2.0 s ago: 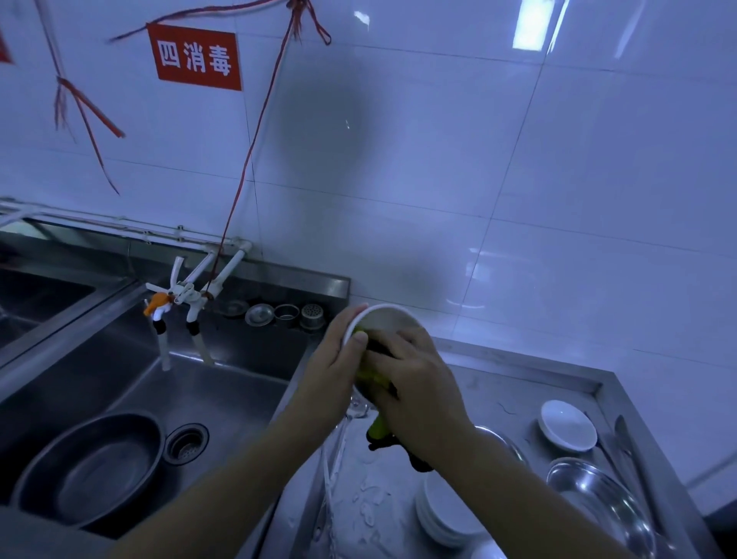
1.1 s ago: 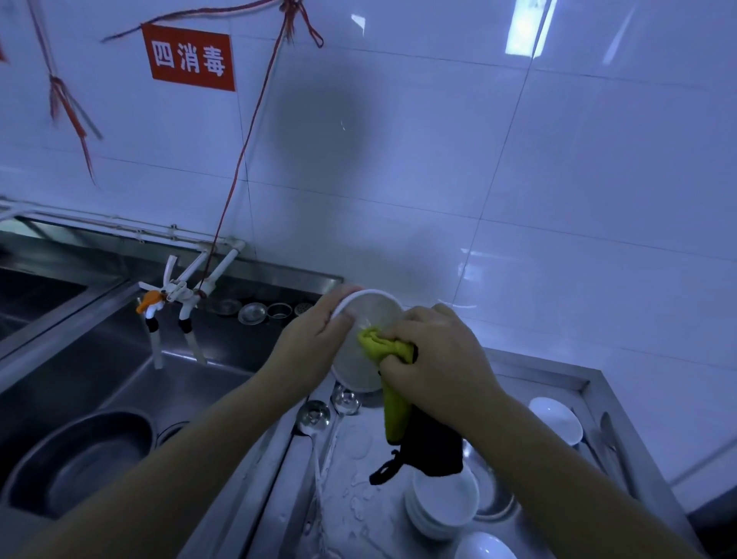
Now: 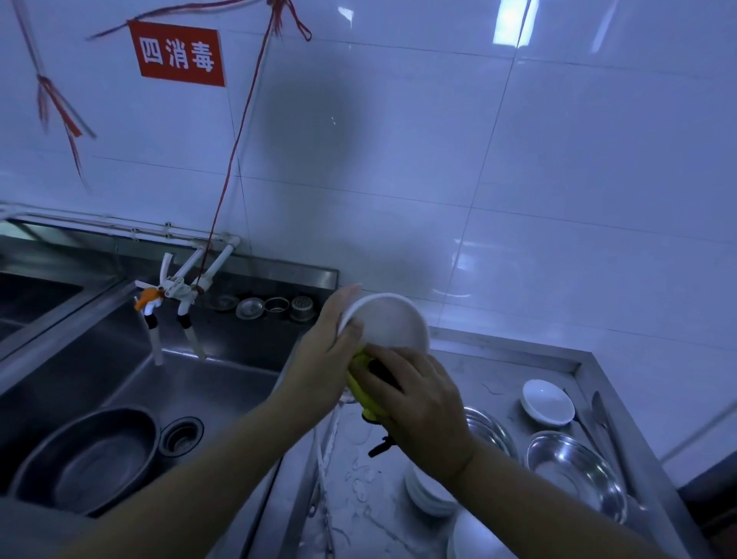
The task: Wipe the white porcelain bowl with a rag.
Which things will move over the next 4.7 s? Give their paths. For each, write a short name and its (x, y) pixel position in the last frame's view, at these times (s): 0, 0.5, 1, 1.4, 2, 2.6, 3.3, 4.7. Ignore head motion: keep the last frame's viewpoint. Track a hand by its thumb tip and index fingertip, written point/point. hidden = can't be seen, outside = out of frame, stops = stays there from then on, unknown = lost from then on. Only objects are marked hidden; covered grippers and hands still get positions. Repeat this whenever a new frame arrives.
white porcelain bowl: (383, 334) (381, 334) (378, 342) (366, 379) (391, 344) (381, 330) (370, 317) (380, 313)
yellow-green and black rag: (368, 390) (377, 399) (386, 387) (416, 400) (412, 358) (407, 352) (392, 381) (421, 357)
left hand: (356, 315)/(365, 288) (362, 346)/(365, 314) (347, 375)/(363, 318) (336, 403)/(344, 404) (390, 355)/(402, 339) (365, 335)/(374, 321) (333, 314)/(350, 306) (351, 313)/(365, 299)
right hand: (360, 382)/(359, 360) (366, 379)/(363, 362) (395, 377)/(380, 375) (403, 381)/(397, 348) (412, 307)/(400, 291) (412, 284)/(399, 269) (398, 336)/(389, 329) (434, 300)/(424, 276)

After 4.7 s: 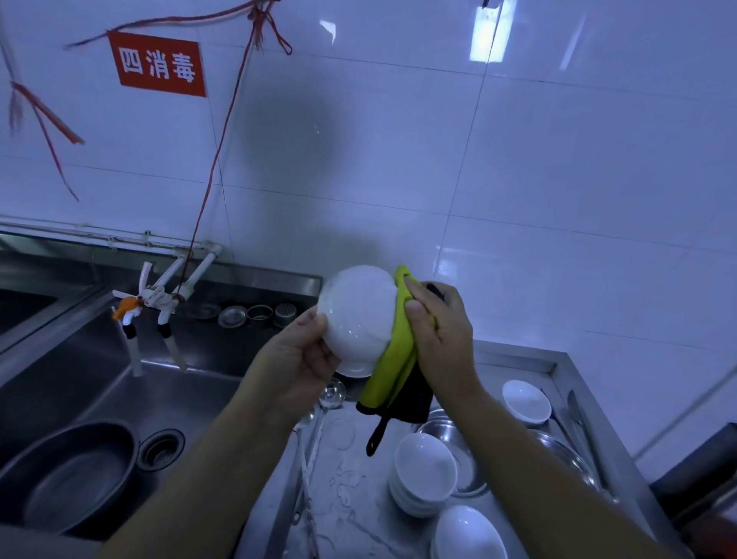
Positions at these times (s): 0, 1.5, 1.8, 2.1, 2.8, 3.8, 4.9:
white porcelain bowl: (360, 317) (447, 441) (477, 511) (477, 538) (472, 543) stops
yellow-green and black rag: (398, 357) (531, 450) (578, 516) (587, 547) (629, 486) (612, 415) (426, 391)
white porcelain bowl: (526, 402) (526, 402) (526, 402) (526, 402) (526, 402) (516, 353) (377, 365)
left hand: (330, 317)/(344, 303) (433, 440)/(445, 443) (471, 513)/(484, 501) outside (543, 435)/(545, 430) (506, 374)/(506, 363) (375, 374)/(352, 365)
right hand: (410, 303)/(400, 281) (549, 397)/(541, 377) (609, 472)/(603, 450) (615, 495)/(610, 471) (639, 444)/(636, 423) (601, 383)/(599, 369) (425, 362)/(421, 350)

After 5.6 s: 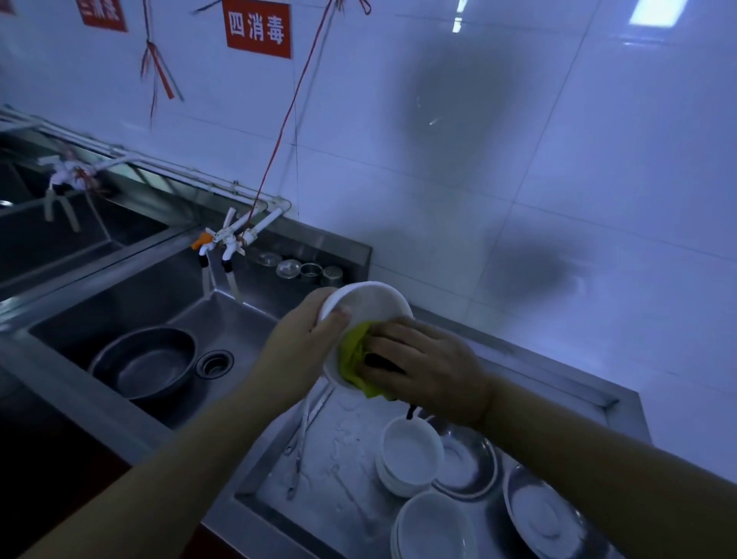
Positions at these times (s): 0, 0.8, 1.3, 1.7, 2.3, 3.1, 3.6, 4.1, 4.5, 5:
yellow-green and black rag: (360, 362) (473, 408) (712, 480) outside outside outside outside outside outside outside
white porcelain bowl: (366, 325) (499, 332) (714, 413) outside outside outside outside outside outside outside
left hand: (347, 304)/(355, 297) (480, 338)/(484, 309) (698, 402)/(709, 378) outside outside outside outside outside outside outside
right hand: (369, 358)/(364, 357) (469, 372)/(468, 362) (705, 456)/(689, 453) outside outside outside outside outside outside outside

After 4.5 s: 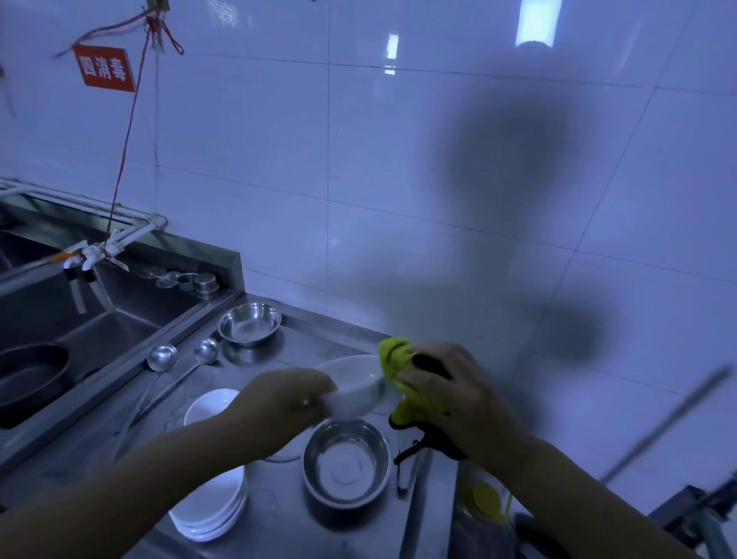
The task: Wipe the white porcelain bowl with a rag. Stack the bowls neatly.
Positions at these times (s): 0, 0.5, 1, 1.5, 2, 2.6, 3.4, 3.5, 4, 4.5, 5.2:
yellow-green and black rag: (410, 392) (383, 363) (408, 381) (395, 413) (352, 361) (361, 357) (402, 398) (396, 388) (397, 393) (374, 421) (377, 524)
white porcelain bowl: (350, 386) (356, 367) (362, 346) (339, 333) (323, 339) (324, 346) (331, 345) (339, 347) (358, 371) (344, 394) (283, 397)
left hand: (326, 403)/(329, 410) (379, 379)/(397, 363) (337, 355)/(354, 346) (311, 339)/(327, 327) (336, 345)/(343, 339) (334, 352)/(342, 346) (336, 405)/(352, 384) (326, 441)/(355, 409) (322, 356)/(337, 357) (316, 404)/(329, 404) (262, 413)/(263, 404)
right hand: (397, 397)/(402, 363) (373, 358)/(365, 338) (411, 325)/(396, 306) (391, 366)/(370, 346) (343, 342)/(339, 312) (361, 360)/(342, 345) (366, 388)/(367, 341) (380, 392)/(375, 360) (389, 390)/(388, 394) (370, 413)/(370, 424) (354, 479)/(354, 450)

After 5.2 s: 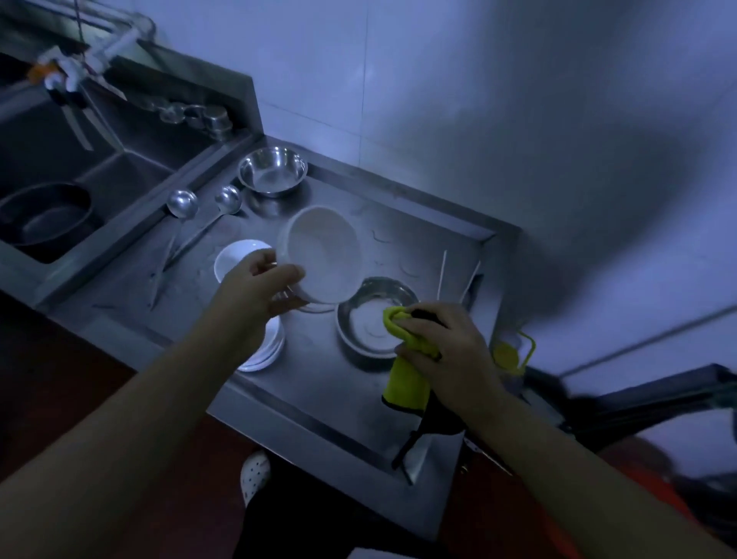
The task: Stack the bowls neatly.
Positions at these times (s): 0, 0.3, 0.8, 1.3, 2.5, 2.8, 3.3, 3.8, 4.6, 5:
yellow-green and black rag: (412, 378) (381, 449) (394, 429) stops
white porcelain bowl: (321, 255) (327, 296) (365, 318) (374, 307) (377, 314) (351, 259) (272, 162) (263, 166) (270, 173) (270, 173)
stainless steel bowl: (375, 319) (375, 319) (375, 319) (375, 319) (376, 313) (352, 257) (267, 156) (257, 159) (252, 163) (252, 163)
left hand: (297, 270)/(298, 260) (305, 310)/(309, 300) (340, 321)/(343, 319) (347, 305)/(341, 309) (334, 292)/(341, 286) (305, 246)/(318, 236) (229, 151)/(235, 135) (223, 149)/(227, 151) (228, 154)/(234, 149) (220, 230)/(234, 229)
right hand: (400, 345)/(402, 317) (373, 457)/(373, 423) (404, 335)/(395, 338) (403, 317)/(404, 323) (419, 326)/(419, 326) (397, 264)/(392, 260) (308, 158)/(308, 162) (292, 162)/(295, 168) (295, 174)/(297, 175) (273, 233)/(271, 234)

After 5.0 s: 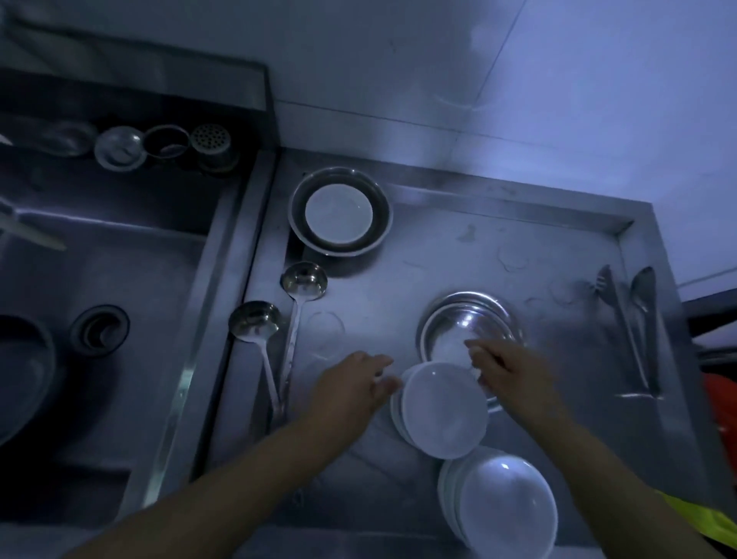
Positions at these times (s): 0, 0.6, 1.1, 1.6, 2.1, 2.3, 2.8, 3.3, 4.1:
white porcelain bowl: (507, 507) (507, 507) (507, 507) (507, 507) (507, 507) (507, 507) (507, 507) (509, 510) (451, 396)
stack of white bowls: (441, 409) (443, 408) (401, 321) (336, 182) (335, 188) (335, 187) (341, 202) stops
stack of white bowls: (495, 505) (495, 505) (495, 505) (495, 505) (495, 505) (495, 505) (495, 505) (501, 506) (446, 398)
left hand: (396, 374)/(393, 353) (417, 413)/(421, 402) (378, 331)/(389, 319) (310, 174)/(316, 177) (312, 180)/(317, 188) (315, 178)/(316, 181) (383, 313)/(378, 272) (487, 520)/(457, 470) (419, 406)/(413, 390)
right hand: (474, 351)/(463, 348) (478, 408)/(469, 402) (439, 322)/(438, 334) (375, 188)/(377, 198) (374, 193)/(377, 204) (371, 185)/(375, 213) (443, 292)/(428, 278) (540, 491)/(529, 465) (496, 378)/(492, 398)

